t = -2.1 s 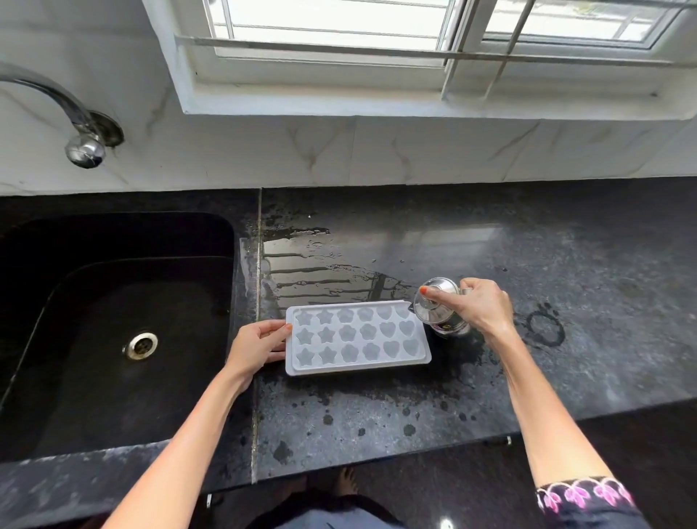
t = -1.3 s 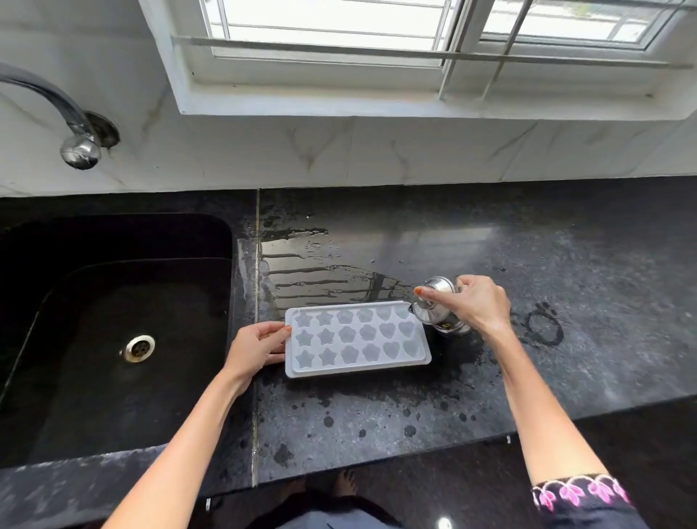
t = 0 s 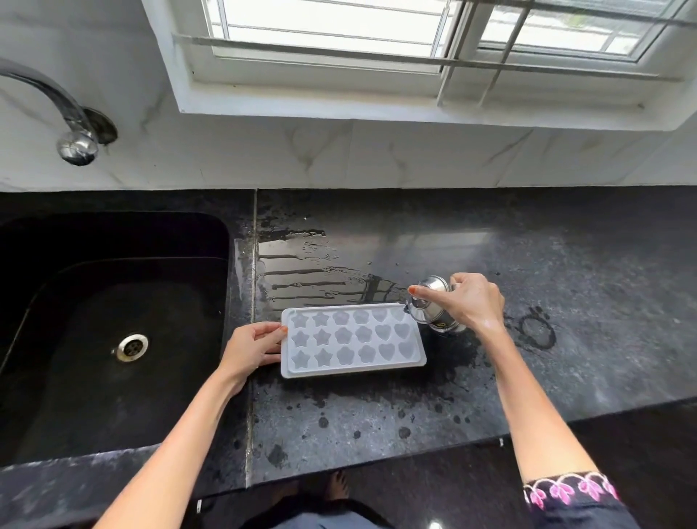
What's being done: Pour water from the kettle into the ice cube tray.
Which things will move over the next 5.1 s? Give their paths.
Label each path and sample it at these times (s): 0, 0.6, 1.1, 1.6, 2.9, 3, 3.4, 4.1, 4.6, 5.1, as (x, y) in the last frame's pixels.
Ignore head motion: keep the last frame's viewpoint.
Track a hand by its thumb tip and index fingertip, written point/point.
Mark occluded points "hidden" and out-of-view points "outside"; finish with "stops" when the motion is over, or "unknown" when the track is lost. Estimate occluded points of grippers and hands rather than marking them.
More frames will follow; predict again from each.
small steel kettle: (435, 304) (433, 301) (428, 302) (411, 302) (394, 300) (392, 301) (389, 302) (389, 299) (374, 299) (367, 299)
right hand: (411, 283)/(458, 297) (419, 275)/(468, 296) (412, 276)/(460, 297) (397, 276)/(448, 296) (379, 273)/(430, 293) (377, 274)/(428, 295) (373, 273)/(423, 293) (372, 274)/(424, 293) (355, 272)/(406, 292) (348, 270)/(399, 287)

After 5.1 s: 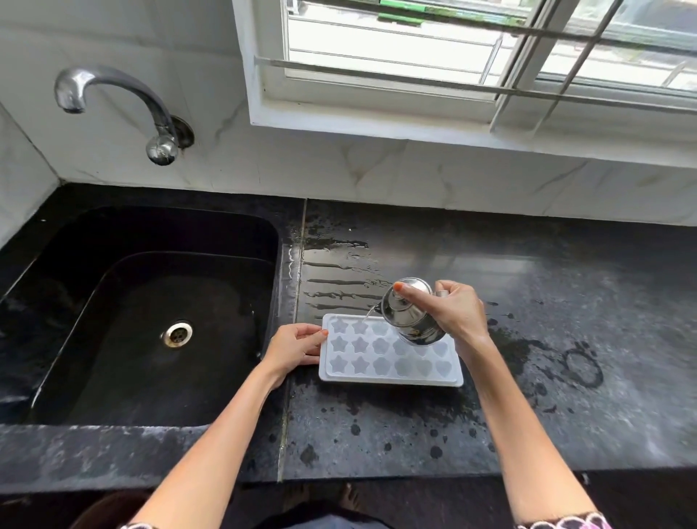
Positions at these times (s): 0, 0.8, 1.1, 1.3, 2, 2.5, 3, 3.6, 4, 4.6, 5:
small steel kettle: (413, 311) (411, 307) (398, 307) (392, 308) (388, 306) (386, 307) (387, 320) (388, 331) (392, 331) (409, 332) (412, 333)
right hand: (398, 281)/(445, 303) (395, 276)/(444, 300) (382, 277)/(429, 301) (374, 277)/(423, 302) (371, 276)/(415, 301) (367, 277)/(412, 299) (369, 292)/(410, 310) (369, 303)/(406, 323) (371, 303)/(408, 325) (392, 301)/(436, 331) (396, 302)/(444, 332)

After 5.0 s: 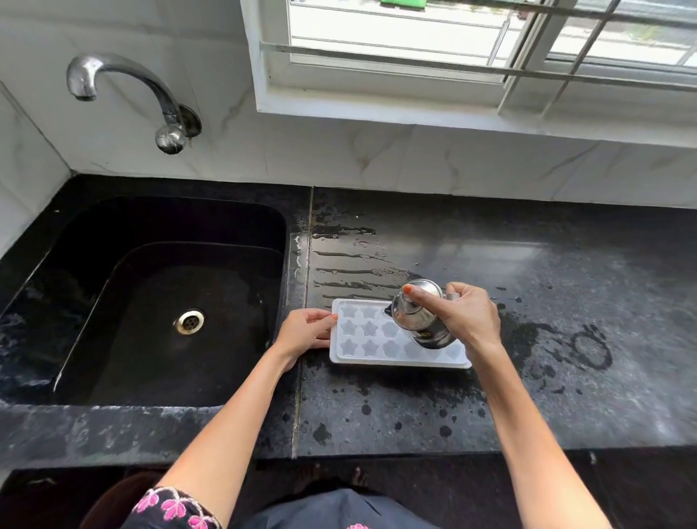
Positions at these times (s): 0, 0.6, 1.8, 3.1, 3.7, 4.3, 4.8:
small steel kettle: (423, 313) (423, 314) (447, 318) (460, 320) (470, 323) stops
right hand: (406, 283)/(453, 313) (407, 283)/(440, 312) (431, 288)/(482, 317) (447, 287)/(498, 320) (456, 289)/(506, 322) (455, 291)/(504, 323) (459, 289)/(510, 321)

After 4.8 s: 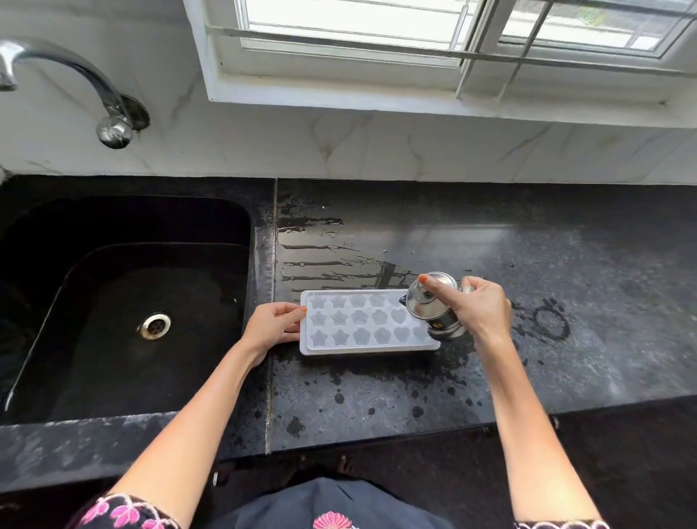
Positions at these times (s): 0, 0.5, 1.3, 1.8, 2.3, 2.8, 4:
small steel kettle: (437, 304) (449, 306) (455, 309) (457, 308) (469, 313) (472, 313) (473, 331)
right hand: (422, 273)/(471, 301) (434, 273)/(482, 304) (441, 277)/(487, 308) (445, 276)/(492, 307) (455, 280)/(504, 315) (458, 281)/(506, 317) (462, 298)/(508, 332)

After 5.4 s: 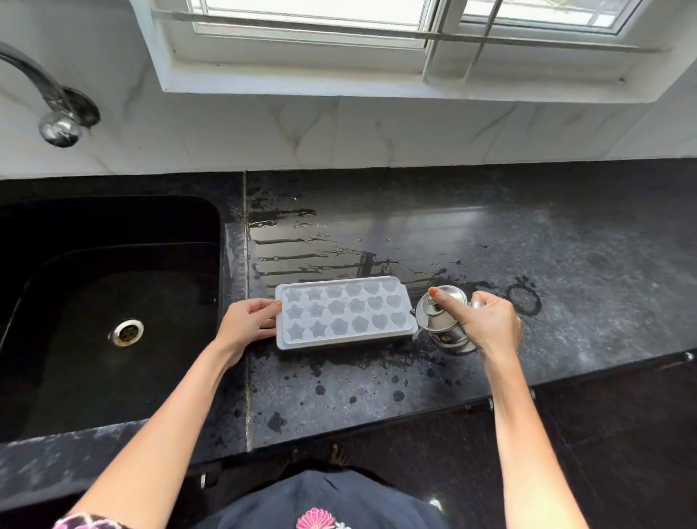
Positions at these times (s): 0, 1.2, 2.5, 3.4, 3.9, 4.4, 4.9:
small steel kettle: (445, 317) (426, 317) (419, 313) (402, 313) (404, 313) (405, 311) (392, 310)
right hand: (431, 289)/(481, 319) (410, 290)/(461, 316) (403, 285)/(453, 310) (382, 287)/(434, 310) (384, 288)/(437, 311) (387, 285)/(442, 309) (372, 286)/(428, 307)

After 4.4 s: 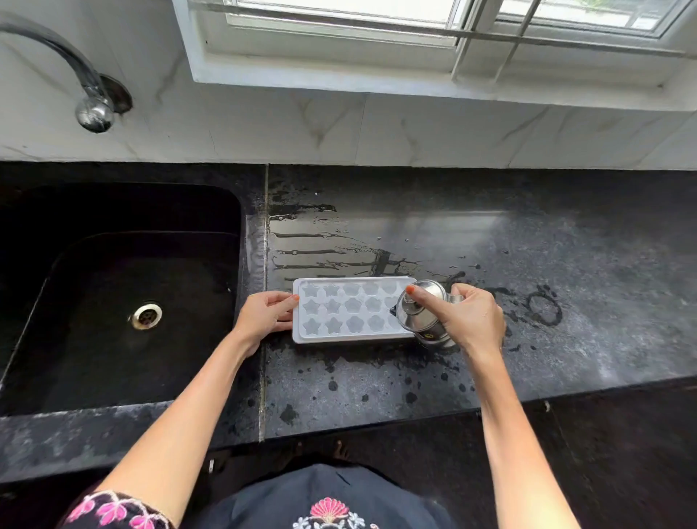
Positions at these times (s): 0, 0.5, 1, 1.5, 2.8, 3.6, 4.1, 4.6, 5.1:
small steel kettle: (425, 313) (412, 311) (397, 312) (399, 310) (371, 308) (374, 305) (372, 303) (352, 304) (352, 302)
right hand: (408, 285)/(463, 314) (393, 286)/(448, 311) (376, 283)/(399, 295) (378, 281)/(400, 295) (350, 282)/(392, 306) (353, 278)/(396, 301) (351, 275)/(394, 300) (328, 279)/(378, 294) (326, 277)/(373, 292)

